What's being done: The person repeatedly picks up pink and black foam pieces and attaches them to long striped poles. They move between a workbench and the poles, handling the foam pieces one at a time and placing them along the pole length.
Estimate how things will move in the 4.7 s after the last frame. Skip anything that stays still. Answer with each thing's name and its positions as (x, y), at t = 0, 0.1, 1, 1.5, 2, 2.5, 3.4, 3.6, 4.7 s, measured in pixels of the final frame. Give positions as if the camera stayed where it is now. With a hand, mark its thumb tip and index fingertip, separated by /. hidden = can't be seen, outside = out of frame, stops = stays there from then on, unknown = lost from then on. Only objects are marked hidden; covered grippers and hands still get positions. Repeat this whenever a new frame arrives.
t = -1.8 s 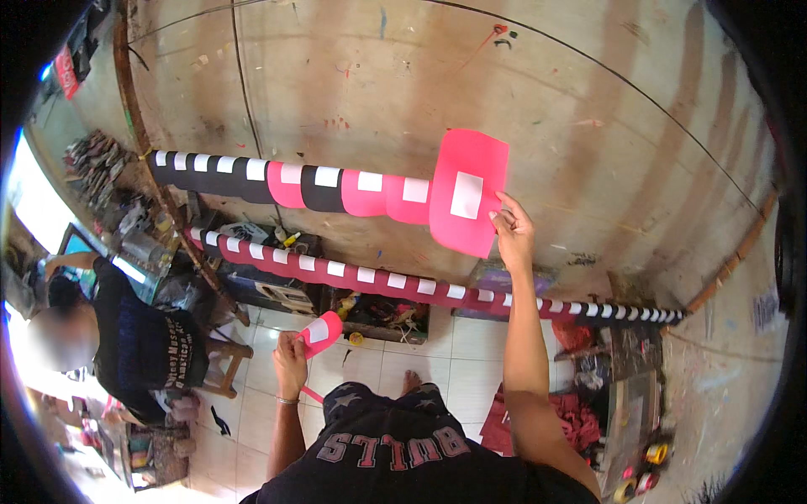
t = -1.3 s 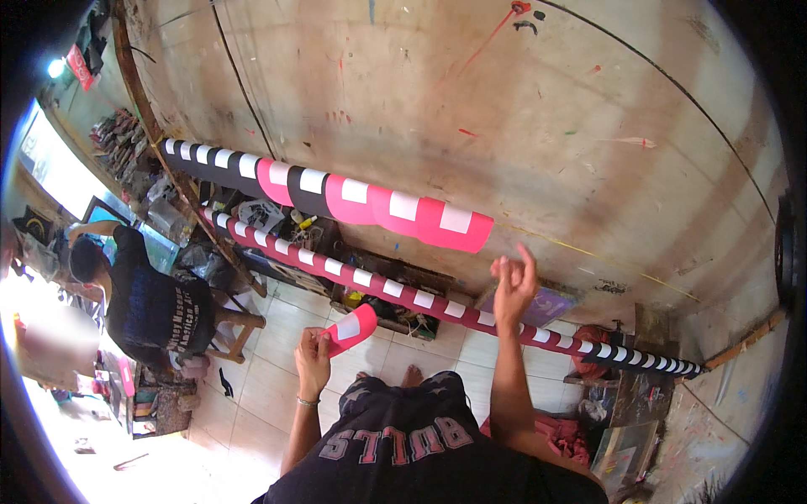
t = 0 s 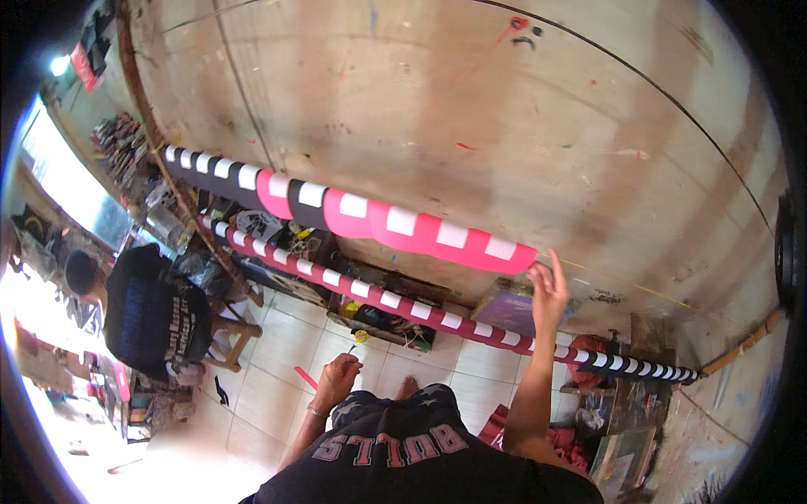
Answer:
pink foam piece with white patch: hidden hidden hidden (132, 342) (132, 342) (132, 342) (123, 415) (125, 431) (127, 467)
left hand: (358, 366)/(356, 363) (346, 373)/(343, 369) (219, 460)/(216, 458) outside outside (175, 492)/(179, 493) (118, 424)/(121, 421) (117, 437)/(118, 434) (138, 482)/(140, 481)
right hand: (539, 270)/(552, 252) (551, 285)/(565, 270) (321, 377)/(326, 380) (184, 398)/(187, 401) (185, 409)/(187, 411) (150, 381)/(161, 384) (117, 419)/(121, 419) (127, 417)/(129, 416) (128, 378)/(128, 377)

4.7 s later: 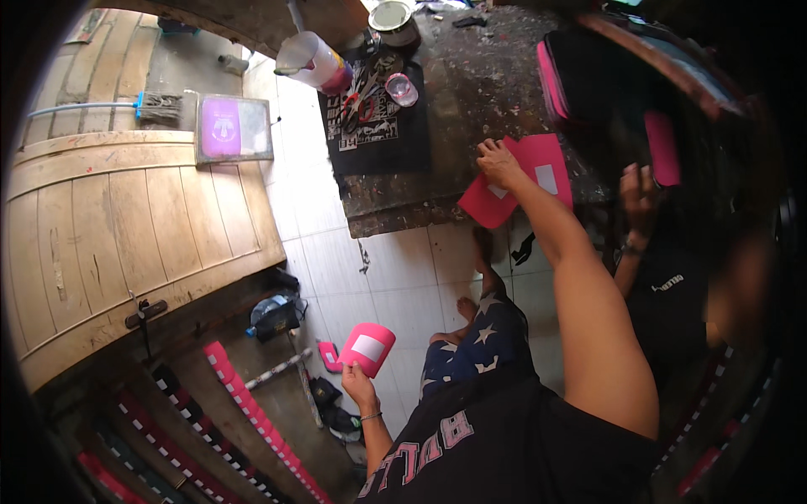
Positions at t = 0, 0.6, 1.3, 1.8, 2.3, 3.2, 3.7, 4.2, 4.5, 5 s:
pink foam piece with white patch: (494, 190) (552, 352) (553, 475) (582, 488) outside (679, 493) stops
pink foam piece with white patch: (367, 348) (405, 317) (582, 398) (625, 437) (652, 453) (650, 489) outside (671, 499) stops
left hand: (354, 360)/(359, 357) (390, 328)/(386, 318) (590, 418)/(591, 416) (633, 448)/(634, 447) (656, 462)/(657, 461) (651, 491)/(652, 490) (652, 490)/(652, 489) (647, 483)/(646, 482) (642, 479)/(642, 475) (626, 471)/(626, 464)
right hand: (486, 167)/(485, 163) (573, 352)/(577, 346) (552, 477)/(555, 475) (578, 492)/(579, 490) outside (650, 498)/(660, 493) outside (667, 503)/(672, 503) (652, 502)/(654, 501) (626, 426)/(626, 423)

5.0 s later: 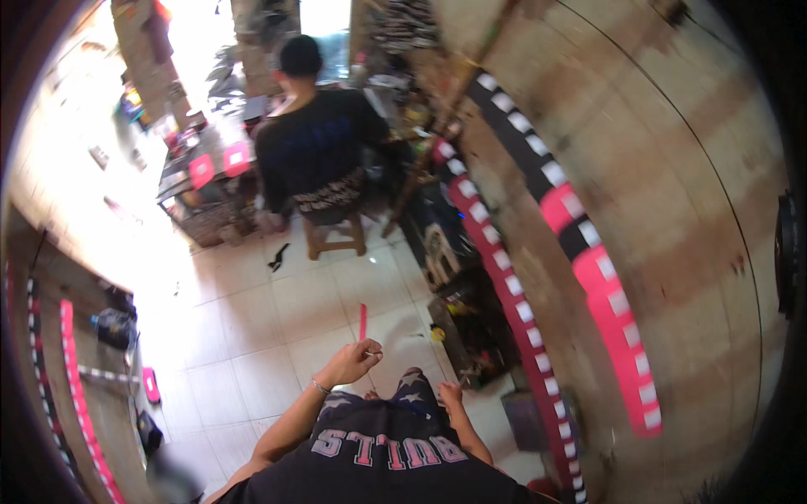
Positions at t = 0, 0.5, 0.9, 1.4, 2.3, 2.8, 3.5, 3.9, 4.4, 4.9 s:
pink foam piece with white patch: (202, 170) (202, 170) (202, 170) (202, 170) (202, 170) (209, 168) (206, 171) (225, 201) (262, 319) (310, 424)
pink foam piece with white patch: (236, 157) (236, 157) (236, 157) (236, 157) (194, 174) (146, 192) (152, 186) (198, 179) (254, 224) (371, 327)
left hand: (381, 356)/(379, 351) (263, 398)/(267, 399) (266, 384)/(266, 383) (166, 293)/(170, 298) (186, 180)/(194, 180) (141, 205)/(148, 206) (148, 194)/(154, 195) (196, 172)/(200, 179) (254, 214)/(260, 210) (372, 320)/(380, 320)
right hand: (441, 385)/(443, 384) (377, 302)/(378, 306) (287, 224)/(287, 228) (245, 219)/(245, 223) (195, 177)/(196, 180) (204, 183)/(211, 180) (207, 180)/(210, 181) (228, 209)/(232, 211) (265, 330)/(276, 332) (308, 439)/(311, 438)

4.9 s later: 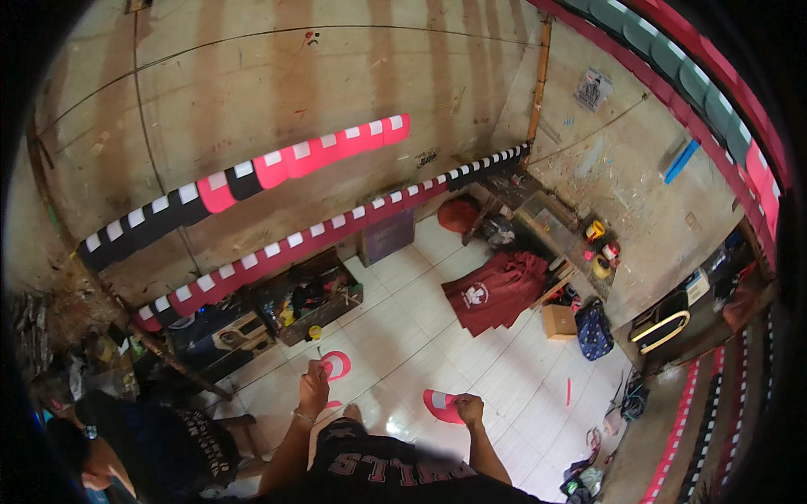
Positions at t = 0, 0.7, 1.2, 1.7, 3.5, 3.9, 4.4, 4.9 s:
pink foam piece with white patch: (443, 403) (448, 183) (419, 126) (411, 125) (411, 125) hidden hidden hidden
pink foam piece with white patch: (333, 365) (387, 216) (390, 161) (430, 145) (451, 117) hidden hidden hidden
left hand: (324, 373)/(323, 365) (368, 230)/(365, 229) (375, 186)/(372, 187) (409, 178)/(407, 179) (450, 293)/(433, 306) (443, 418)/(447, 429) (466, 459)/(465, 456) outside
right hand: (457, 399)/(455, 397) (466, 183)/(465, 185) (429, 120)/(427, 113) (433, 155)/(426, 147) (419, 266)/(420, 266) (343, 331)/(345, 333) (296, 442)/(300, 441) outside

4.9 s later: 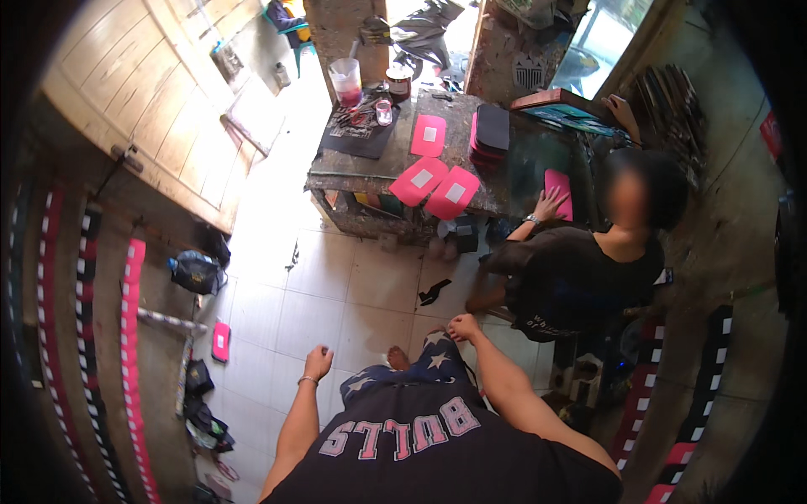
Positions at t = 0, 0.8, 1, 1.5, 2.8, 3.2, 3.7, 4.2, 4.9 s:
pink foam piece with white patch: (419, 180) (419, 180) (419, 180) (419, 180) (423, 185) (424, 161) (434, 358) (421, 499) outside
pink foam piece with white patch: (454, 193) (453, 193) (446, 190) (363, 151) (328, 171) (342, 167) (393, 244) (506, 451) outside
left hand: (332, 352)/(325, 349) (298, 317)/(300, 323) (330, 246)/(330, 251) (364, 183)/(370, 190) (296, 187)/(309, 187) (325, 166)/(334, 167) (390, 232)/(389, 235) (512, 433)/(508, 427) outside
right hand: (451, 325)/(449, 328) (454, 228)/(456, 230) (444, 219)/(443, 218) (368, 186)/(365, 187) (410, 181)/(411, 181) (430, 160)/(435, 162) (448, 365)/(449, 366) outside/(436, 503) outside

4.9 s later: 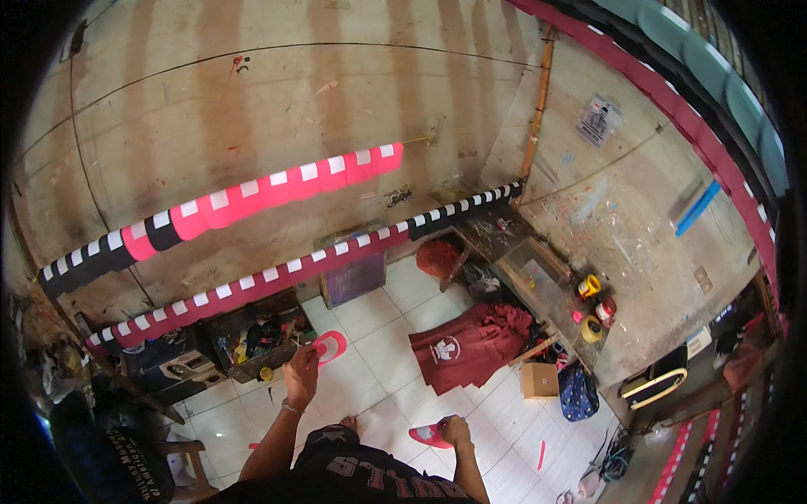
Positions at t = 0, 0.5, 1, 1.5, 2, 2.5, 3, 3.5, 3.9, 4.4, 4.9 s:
pink foam piece with white patch: (429, 435) (426, 197) (405, 156) (403, 154) (403, 154) (403, 154) (403, 154) (403, 154) (403, 154) hidden hidden
pink foam piece with white patch: (328, 348) (328, 267) (339, 266) (372, 255) (407, 249) (424, 148) (422, 151) (422, 151) (422, 151) hidden hidden
left hand: (317, 356)/(313, 347) (321, 270)/(315, 268) (338, 262)/(335, 264) (369, 256)/(364, 256) (393, 268)/(380, 262) (366, 264)/(359, 263) (374, 289)/(368, 290) (344, 405)/(341, 408) outside outside outside
right hand: (438, 425)/(440, 423) (444, 208)/(441, 205) (413, 157)/(411, 146) (402, 224)/(395, 211) (418, 235)/(414, 235) (435, 146)/(433, 136) (457, 176)/(451, 173) (362, 330)/(367, 331) (298, 381)/(301, 382) (222, 452)/(229, 450) outside

